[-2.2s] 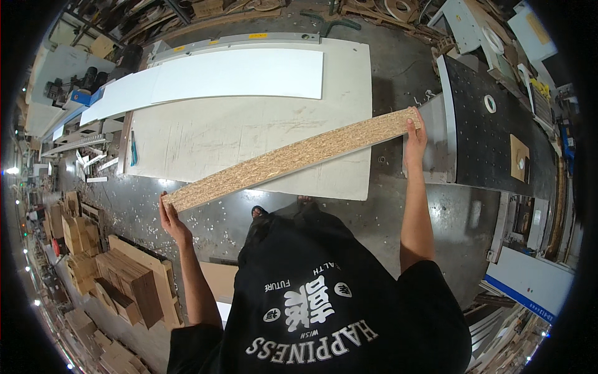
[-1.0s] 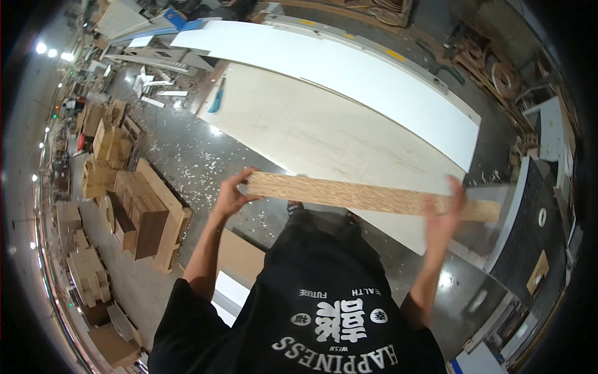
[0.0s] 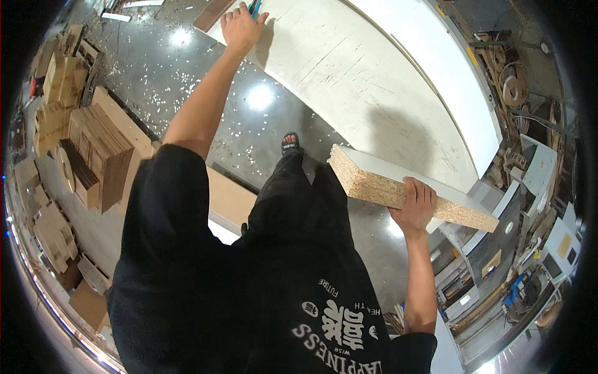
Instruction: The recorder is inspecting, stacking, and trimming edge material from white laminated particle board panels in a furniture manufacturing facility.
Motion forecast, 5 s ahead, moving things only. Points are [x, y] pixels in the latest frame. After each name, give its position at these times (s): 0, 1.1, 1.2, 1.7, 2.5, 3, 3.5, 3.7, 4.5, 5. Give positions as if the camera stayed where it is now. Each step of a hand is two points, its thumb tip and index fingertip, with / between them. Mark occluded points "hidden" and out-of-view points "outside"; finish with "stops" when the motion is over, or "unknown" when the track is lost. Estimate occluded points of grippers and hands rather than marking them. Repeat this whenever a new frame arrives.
stack of white laminated particle boards: [430, 198] [390, 176] [390, 173] [388, 171] [395, 168] stops
blue utility knife: [254, 8] [330, 171] [331, 171] [330, 172] [331, 168] [334, 165] [339, 155] stops
left hand: [265, 12]/[247, 2] [324, 177]/[327, 170] [326, 177]/[329, 170] [326, 177]/[330, 170] [328, 174]/[330, 165] [331, 170]/[335, 161] [336, 159]/[339, 150] stops
right hand: [392, 202]/[406, 179] [401, 200]/[427, 178] [401, 201]/[428, 178] [400, 198]/[426, 175] [409, 199]/[431, 176] stops

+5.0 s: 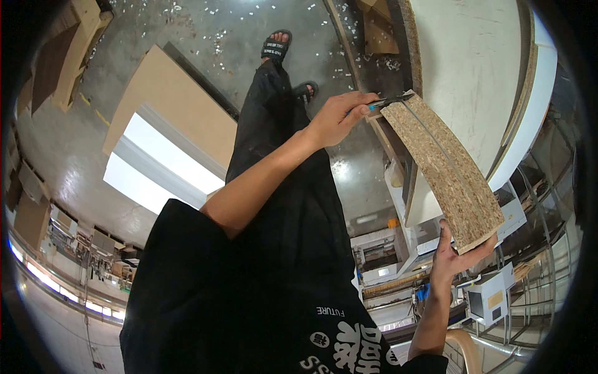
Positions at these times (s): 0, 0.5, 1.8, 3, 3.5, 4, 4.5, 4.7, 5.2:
stack of white laminated particle boards: [450, 174] [453, 173] [450, 173] [459, 226] [459, 227] [461, 230] [457, 232] [448, 215] [454, 234]
blue utility knife: [378, 104] [391, 95] [381, 102] [412, 14] outside outside stops
left hand: [369, 108]/[374, 97] [383, 99]/[386, 88] [374, 100]/[389, 92] [402, 25]/[436, 23] [496, 96]/[508, 69] [421, 208]/[478, 162] [420, 194]/[455, 158] [419, 198]/[456, 159] [456, 144]/[466, 156]
right hand: [445, 223]/[493, 220] [447, 224]/[493, 221] [444, 223]/[493, 220] [424, 202]/[466, 194] [425, 190]/[469, 185] [427, 193]/[474, 186] [424, 224]/[419, 219] [389, 159]/[370, 138] [461, 190]/[423, 221]

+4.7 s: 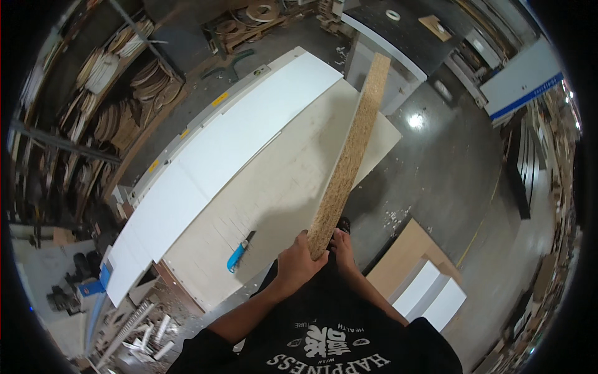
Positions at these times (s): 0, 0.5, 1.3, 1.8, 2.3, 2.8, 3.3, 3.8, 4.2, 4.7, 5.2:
stack of white laminated particle boards: [356, 145] [358, 155] [326, 173] [328, 161] [342, 172] [354, 173] [347, 191] [361, 197] [373, 191] [368, 162] [364, 144]
left hand: [326, 254]/[304, 235] [295, 257]/[301, 219] [327, 164]/[346, 169] [346, 127]/[366, 135] [346, 136]/[371, 140] [356, 159]/[375, 149] [355, 188]/[370, 172] [368, 199]/[370, 180] [375, 193]/[369, 175] [372, 170]/[357, 155] [371, 160]/[354, 155]
right hand: [335, 231]/[335, 231] [313, 231]/[352, 214] [314, 231]/[299, 231] [305, 234]/[288, 230] [334, 252]/[320, 249] [371, 259]/[368, 256] [395, 244]/[390, 243] [430, 195]/[426, 195] [433, 153]/[429, 155] [405, 114]/[404, 119] [369, 88]/[369, 91]

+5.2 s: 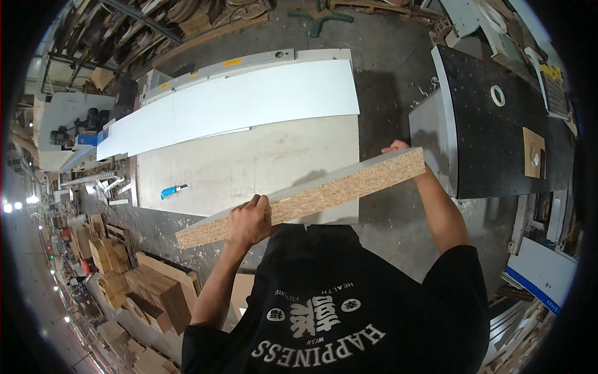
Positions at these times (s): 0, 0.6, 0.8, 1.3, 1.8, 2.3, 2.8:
stack of white laminated particle boards: [306, 199] [298, 191] [298, 185] [294, 193] [293, 196] [293, 197] [283, 199]
left hand: [279, 222]/[264, 206] [278, 214]/[263, 194] [248, 216]/[229, 194] [172, 238]/[175, 222] [174, 244]/[176, 225] stops
right hand: [391, 148]/[388, 150] [410, 152]/[417, 134] [409, 149]/[415, 133] [412, 150]/[417, 135] [412, 154]/[417, 137] [414, 154]/[417, 138] [407, 150]/[411, 134]

